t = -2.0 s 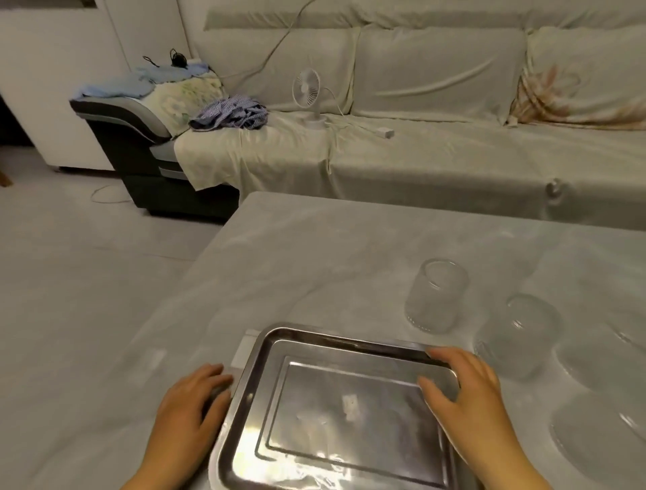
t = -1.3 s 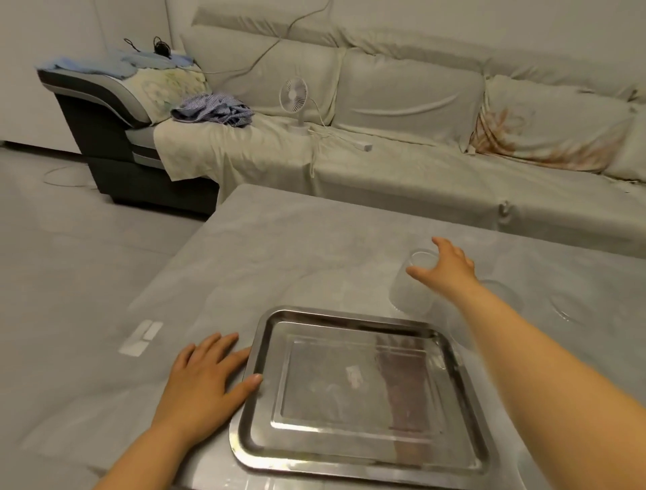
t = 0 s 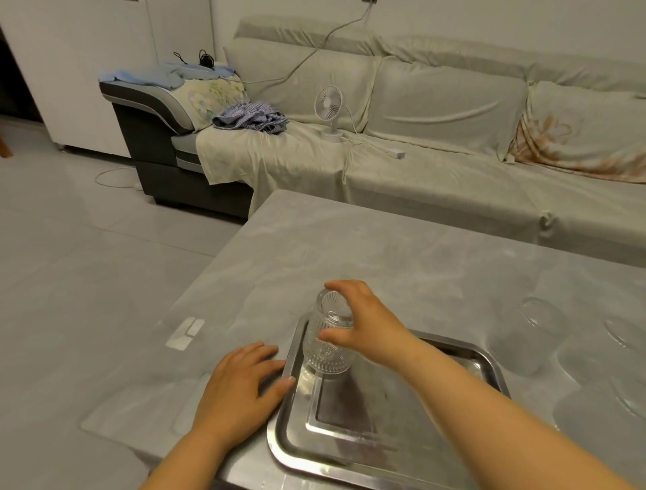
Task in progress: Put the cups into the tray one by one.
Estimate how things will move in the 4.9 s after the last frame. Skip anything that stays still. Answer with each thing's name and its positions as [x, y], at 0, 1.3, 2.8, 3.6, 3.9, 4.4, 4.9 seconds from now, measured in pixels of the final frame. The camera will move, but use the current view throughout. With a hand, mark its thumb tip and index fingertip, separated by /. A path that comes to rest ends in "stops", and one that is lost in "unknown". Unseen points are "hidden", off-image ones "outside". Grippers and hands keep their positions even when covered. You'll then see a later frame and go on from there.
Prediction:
ribbed clear glass cup: [330, 331] [344, 334] stops
ribbed clear glass cup: [527, 335] [525, 338] [402, 346] [410, 349] stops
ribbed clear glass cup: hidden outside outside outside outside [593, 453] [488, 379]
left hand: [291, 380]/[294, 348] [352, 489]/[305, 367] outside/[316, 362] outside/[361, 474] outside/[375, 450] [384, 464]/[365, 463] [371, 476]/[359, 471]
right hand: [313, 329]/[319, 275] [515, 328]/[537, 299] [386, 345]/[410, 284] [593, 488]/[587, 411] outside/[615, 436] [552, 426]/[553, 355] [456, 365]/[457, 309]

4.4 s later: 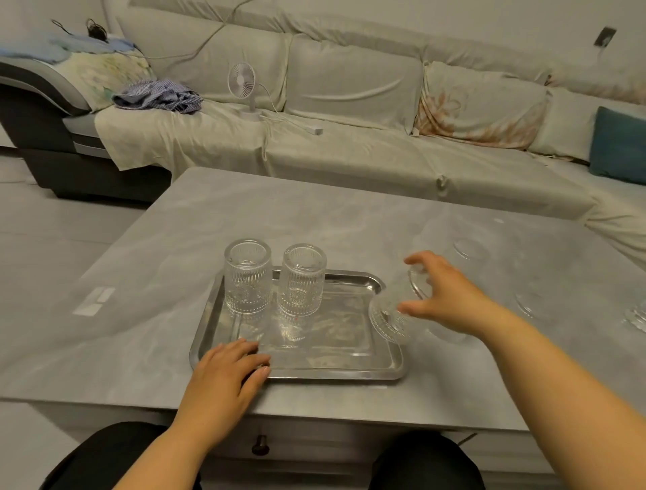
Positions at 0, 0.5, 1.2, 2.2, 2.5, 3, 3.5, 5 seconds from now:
ribbed clear glass cup: [401, 306] [358, 286] [362, 283] stops
ribbed clear glass cup: [451, 318] [451, 318] [451, 318] [366, 307] [277, 327] [267, 322] [262, 320] [262, 320]
ribbed clear glass cup: [520, 316] [520, 316] [520, 316] [520, 316] [520, 316] [520, 316] [520, 316] [324, 326]
left hand: [271, 352]/[270, 368] [269, 371]/[265, 376] [268, 372]/[263, 375] [208, 346]/[213, 326] [189, 343]/[199, 323] [212, 344]/[205, 316] [263, 368]/[231, 322] [261, 364]/[222, 319]
right hand: [393, 305]/[398, 259] [340, 285]/[343, 244] [416, 269]/[433, 239] [354, 309]/[362, 251] [259, 328]/[271, 268] [248, 319]/[265, 269] [452, 290]/[468, 268] [304, 323]/[319, 270]

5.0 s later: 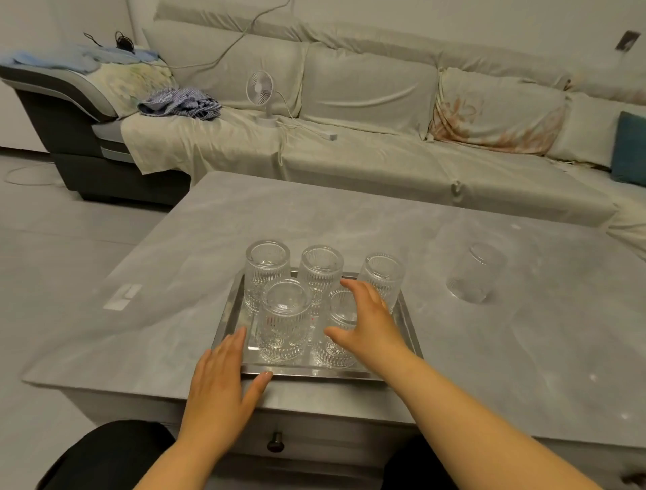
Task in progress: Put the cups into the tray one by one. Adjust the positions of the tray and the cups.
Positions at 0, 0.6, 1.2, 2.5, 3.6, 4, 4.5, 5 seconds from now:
ribbed clear glass cup: [378, 283] [378, 283] [378, 283] [378, 283] [378, 283] [378, 283] [371, 279] [360, 278]
ribbed clear glass cup: [283, 319] [283, 319] [283, 319] [283, 319] [283, 319] [259, 316] stops
ribbed clear glass cup: [340, 326] [324, 323] stops
ribbed clear glass cup: [475, 272] [475, 272] [480, 273] [413, 309] [376, 327] [364, 327] stops
left hand: [280, 360]/[243, 316] [330, 409]/[322, 390] [389, 398]/[363, 374] [312, 380]/[298, 358] [250, 348]/[227, 310] [254, 352]/[233, 306] stops
right hand: [322, 322]/[336, 271] [389, 305]/[403, 278] [480, 265]/[505, 240] [410, 306]/[425, 253] [378, 303]/[393, 280] [380, 297]/[393, 279] [405, 266]/[381, 267] [392, 270]/[366, 266]

